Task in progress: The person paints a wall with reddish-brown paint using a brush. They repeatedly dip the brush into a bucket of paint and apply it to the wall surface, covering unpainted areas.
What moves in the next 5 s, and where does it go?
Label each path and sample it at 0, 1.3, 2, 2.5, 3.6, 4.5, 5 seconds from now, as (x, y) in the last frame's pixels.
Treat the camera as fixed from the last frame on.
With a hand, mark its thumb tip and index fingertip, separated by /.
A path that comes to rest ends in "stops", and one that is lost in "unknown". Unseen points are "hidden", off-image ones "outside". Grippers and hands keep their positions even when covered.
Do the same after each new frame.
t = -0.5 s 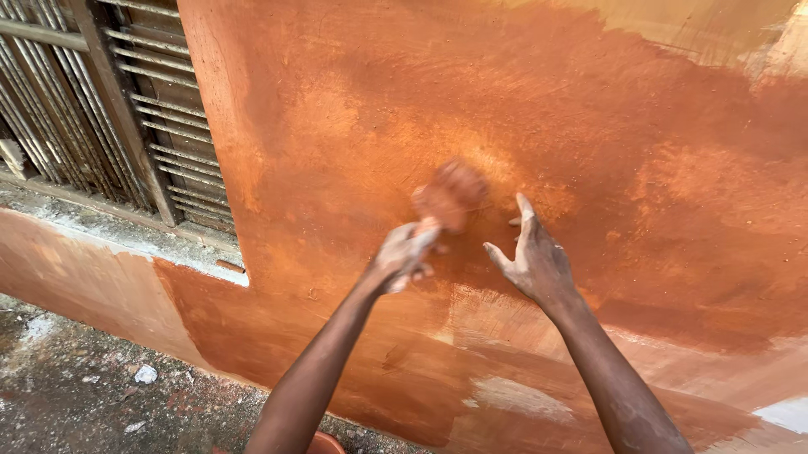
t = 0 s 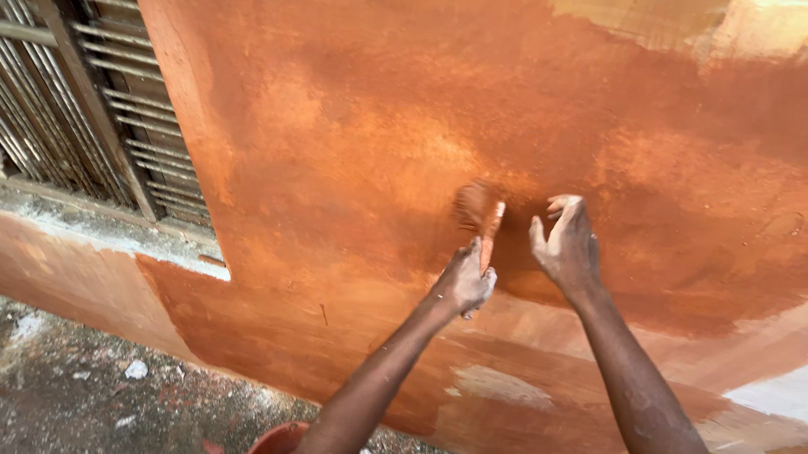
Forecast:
wide paint brush with orange-stained handle: (490, 227) (672, 219) outside (790, 280) outside (707, 299) outside
left hand: (484, 264)/(475, 235) (681, 248)/(630, 209) (749, 273)/(740, 238) (724, 263)/(736, 211) (718, 262)/(747, 199) (604, 248)/(632, 197) (521, 225)/(537, 174)
right hand: (536, 221)/(557, 205) (652, 318)/(714, 241) outside (773, 317)/(801, 303) outside (709, 346)/(713, 321) (777, 284)/(799, 252)

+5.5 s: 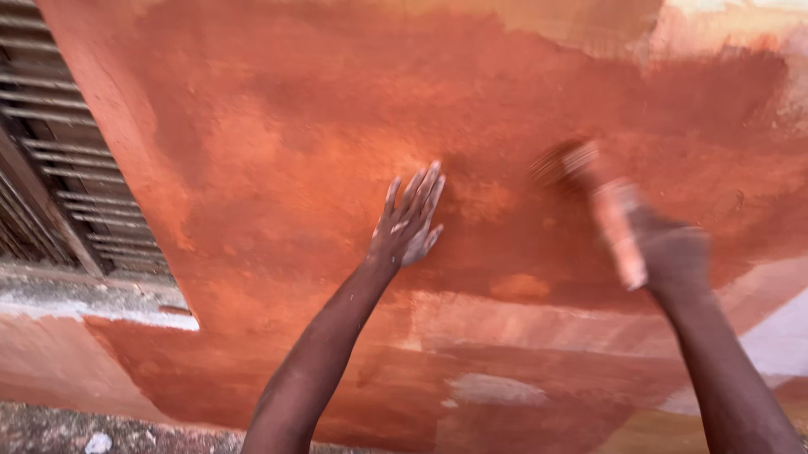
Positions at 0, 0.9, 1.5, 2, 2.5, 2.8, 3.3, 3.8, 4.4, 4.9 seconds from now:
wide paint brush with orange-stained handle: (602, 194) (472, 234) (459, 178) (480, 116) (448, 188) (450, 209) (674, 171) outside outside (775, 293)
left hand: (440, 231)/(437, 179) (415, 232)/(403, 183) (371, 225)/(381, 174) (377, 219)/(379, 174) (377, 226)/(378, 182) (387, 218)/(389, 184) (415, 214)/(423, 188) (491, 220)/(507, 198) (600, 236)/(609, 185) (599, 285)/(619, 246)
right hand: (629, 228)/(636, 210) (502, 259)/(495, 242) (491, 205)/(465, 176) (498, 172)/(505, 135) (475, 216)/(478, 199) (479, 237)/(467, 204) (606, 202)/(623, 173) (782, 211)/(804, 189) outside (761, 314)/(762, 294)

